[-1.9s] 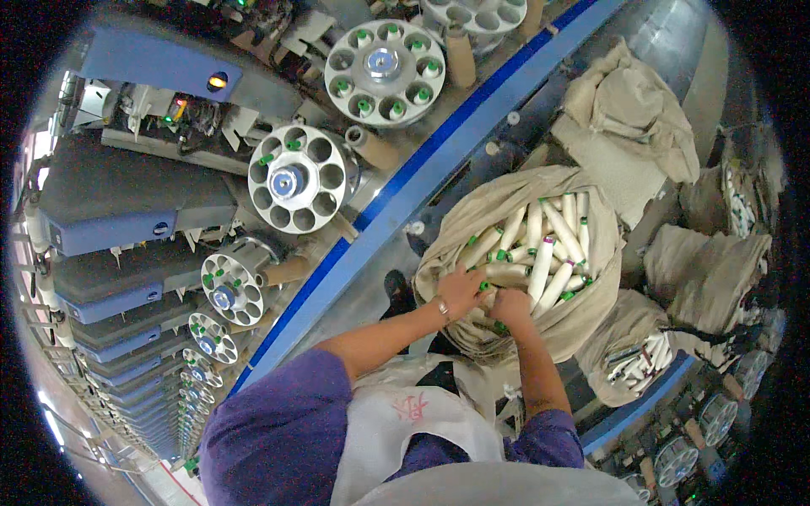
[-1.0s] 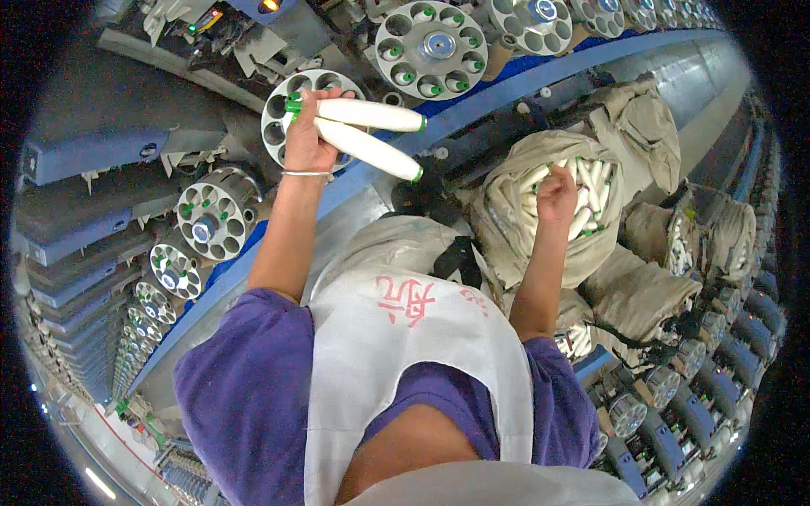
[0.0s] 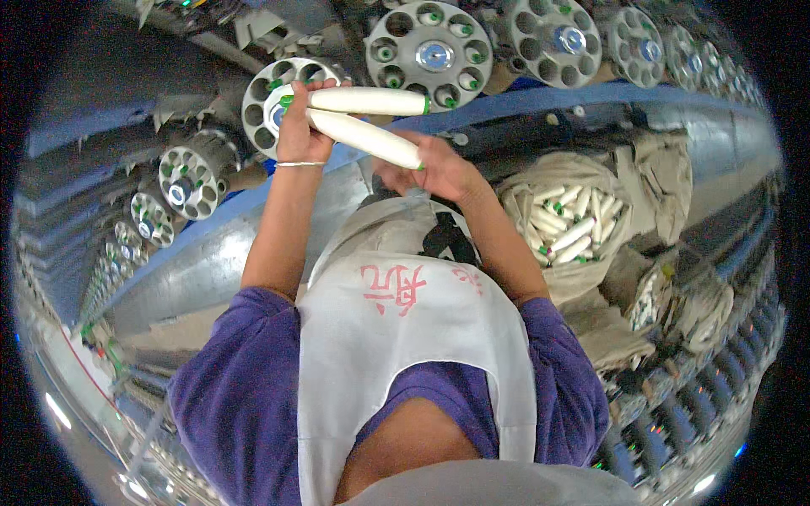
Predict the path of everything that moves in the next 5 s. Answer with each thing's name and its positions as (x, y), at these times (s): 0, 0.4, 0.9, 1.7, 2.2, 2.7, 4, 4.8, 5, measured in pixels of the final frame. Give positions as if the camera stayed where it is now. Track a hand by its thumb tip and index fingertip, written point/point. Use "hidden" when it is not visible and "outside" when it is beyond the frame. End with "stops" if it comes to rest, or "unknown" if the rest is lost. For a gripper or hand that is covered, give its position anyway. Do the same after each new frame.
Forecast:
white yarn bobbin with green tube: (361, 100) (303, 107) (312, 121) (306, 122) (331, 103) stops
white yarn bobbin with green tube: (361, 137) (306, 132) (330, 131) stops
brown cardboard cone: (379, 105) (379, 105) (379, 105) (379, 105) (379, 105) (379, 105) (214, 44) (119, 36) (103, 25)
left hand: (292, 85)/(318, 85) (291, 97)/(287, 97) (307, 136)/(288, 117) (299, 135)/(285, 115) (249, 113)/(259, 116) (299, 149)/(304, 143) (182, 34)/(221, 13) (112, 48)/(109, 28) unknown
right hand: (426, 153)/(401, 153) (433, 118)/(416, 116) (368, 121)/(368, 129) (328, 103)/(329, 104) (331, 71)/(326, 63) (409, 132)/(394, 140) (250, 15)/(246, 23) unknown

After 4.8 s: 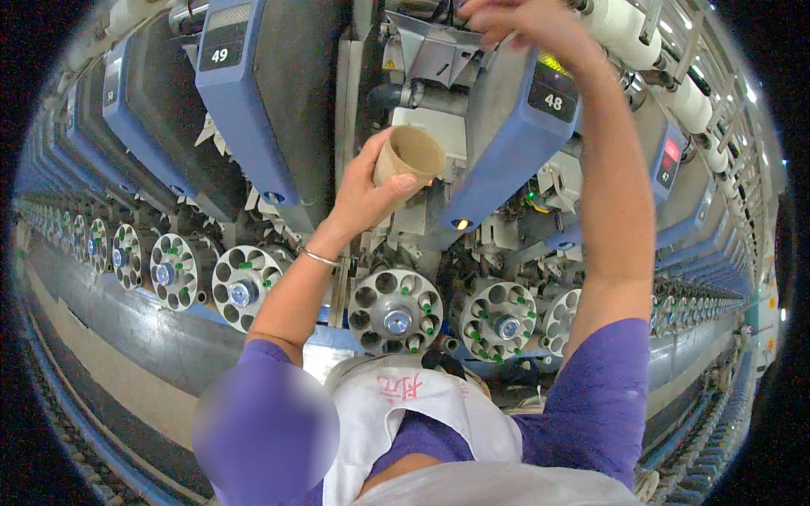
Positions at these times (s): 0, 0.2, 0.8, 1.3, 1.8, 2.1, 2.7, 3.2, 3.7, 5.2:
large beige sack of yarn bobbins: (537, 430) (537, 430) (537, 430) (537, 430) (537, 430) (537, 430) (572, 421) (599, 410) (644, 395) (557, 435)
brown cardboard cone: (408, 161) (405, 121) outside outside outside outside outside outside outside hidden
left hand: (414, 176)/(398, 129) (417, 135)/(400, 97) outside outside (440, 218)/(453, 218) (433, 205)/(434, 208) (628, 102)/(624, 83) (639, 35)/(632, 24) (614, 86)/(627, 78) (537, 224)/(547, 227)
right hand: (480, 26)/(470, 20) outside outside outside (551, 108)/(558, 71) (543, 380)/(543, 373) (516, 398)/(517, 392) (547, 375)/(547, 364) (624, 248)/(625, 233) (479, 428)/(477, 428)

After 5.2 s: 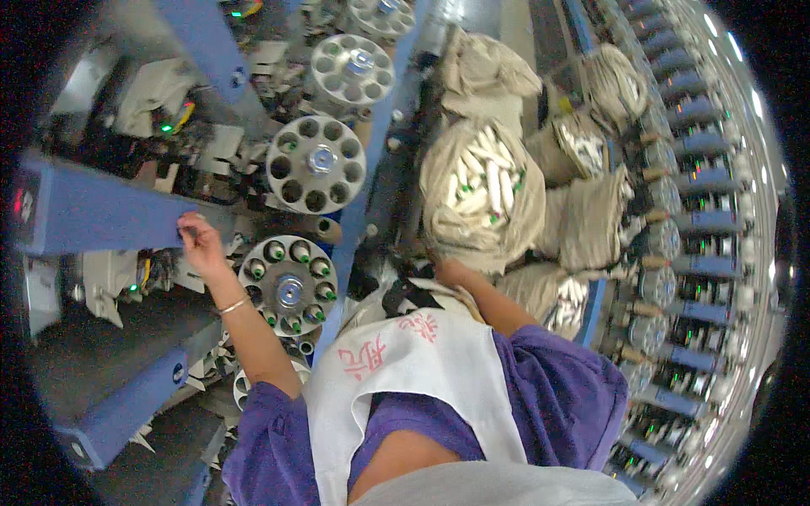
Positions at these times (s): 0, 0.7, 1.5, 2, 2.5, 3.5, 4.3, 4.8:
large beige sack of yarn bobbins: (482, 192) (496, 169) stops
bunch of three white yarn bobbins: hidden hidden (490, 229) (485, 201) (419, 192) (330, 171) (368, 154) (312, 175)
left hand: (179, 232)/(180, 222) (423, 201)/(423, 203) (501, 220)/(499, 208) (517, 194)/(521, 172) (412, 158)/(418, 167) (286, 151)/(297, 155) (342, 139)/(345, 139) (303, 162)/(294, 170)
right hand: (436, 275)/(437, 273) (479, 233)/(480, 228) (444, 177)/(450, 168) (495, 181)/(484, 188) (459, 177)/(436, 156) (372, 142)/(366, 137) (446, 69)/(437, 70) (352, 97)/(348, 106)

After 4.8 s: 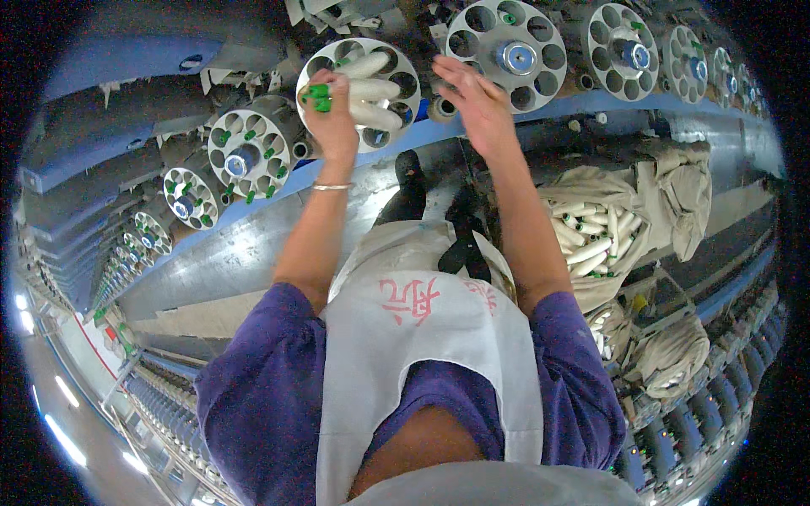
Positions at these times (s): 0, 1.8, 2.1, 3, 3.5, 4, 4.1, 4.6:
white yarn bobbin with green tube: hidden (605, 217) (618, 163) (572, 111) (548, 150) (551, 171) (557, 165) (613, 178)
white yarn bobbin with green tube: hidden (592, 228) (603, 183) (552, 114) (509, 146) (498, 184) (510, 185) (578, 208)
left hand: (342, 81)/(334, 77) (623, 209)/(619, 206) (617, 118)/(615, 123) (575, 83)/(568, 79) (572, 161)/(565, 145) (550, 187)/(541, 168) (558, 179)/(544, 162) (608, 213)/(599, 180)
right hand: (467, 77)/(451, 79) (587, 243)/(601, 228) (652, 236)/(653, 241) (610, 76)/(600, 74) (661, 76)/(649, 72) (749, 164)/(748, 161) (698, 125)/(695, 123) (722, 156)/(719, 146)

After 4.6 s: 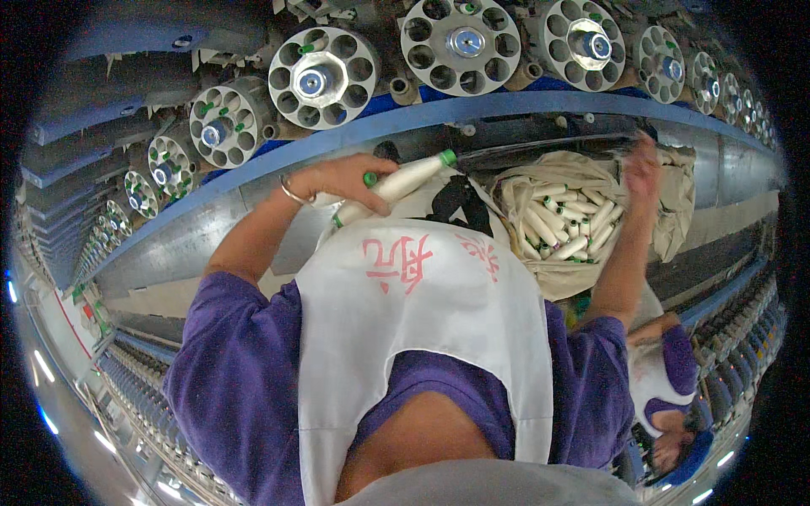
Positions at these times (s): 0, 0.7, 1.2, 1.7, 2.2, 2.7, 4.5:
white yarn bobbin with green tube: (408, 178) (431, 159) (401, 160) (316, 132) (312, 128) (344, 132) (310, 127)
white yarn bobbin with green tube: (349, 211) (350, 181) (337, 178) hidden hidden hidden (253, 129)
left hand: (384, 215)/(397, 182) (393, 182)/(398, 148) (374, 182)/(389, 150) (318, 165)/(323, 135) (310, 158)/(316, 127) (328, 157)/(339, 127) (309, 158)/(320, 127)
right hand: (645, 149)/(641, 136) (602, 127)/(598, 124) (523, 127)/(515, 114) (625, 99)/(617, 92) (510, 123)/(498, 121) (445, 130)/(428, 144) (671, 186)/(672, 176)

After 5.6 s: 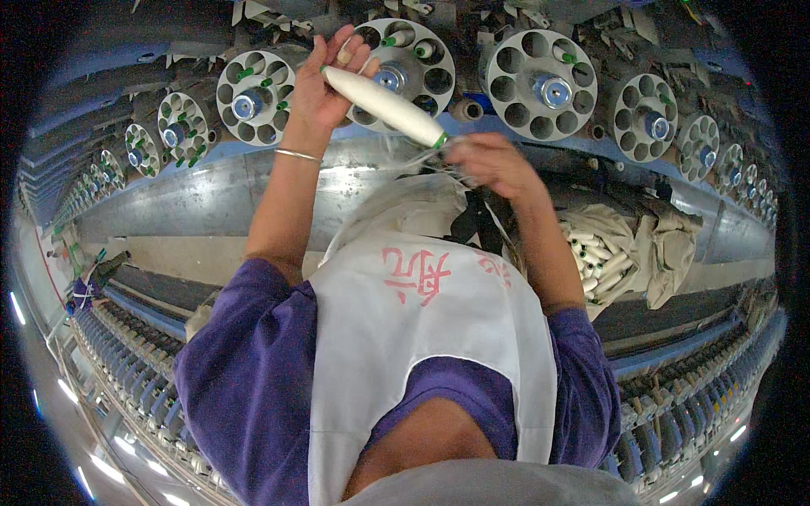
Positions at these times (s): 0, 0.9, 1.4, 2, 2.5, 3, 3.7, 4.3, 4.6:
white yarn bobbin with green tube: (385, 106) (451, 82) hidden hidden hidden hidden hidden hidden hidden
white yarn bobbin with green tube: hidden hidden hidden hidden (591, 259) (616, 274) (632, 213) (597, 80) (626, 98)
white yarn bobbin with green tube: hidden hidden hidden hidden (569, 247) (606, 273) (601, 221) (572, 105) (602, 117)
left hand: (315, 40)/(350, 33) (364, 83)/(368, 82) (376, 112)/(384, 97) (561, 257)/(564, 253) (578, 258)/(580, 248) (624, 269)/(619, 254) (629, 177)/(621, 172) (583, 72)/(571, 52) (595, 64)/(590, 53)
right hand: (466, 151)/(452, 155) (507, 115)/(495, 114) (425, 171)/(422, 156) (584, 285)/(587, 284) (581, 271)/(584, 266) (609, 301)/(611, 290) (620, 240)/(617, 230) (682, 159)/(671, 169) (624, 139)/(616, 137)

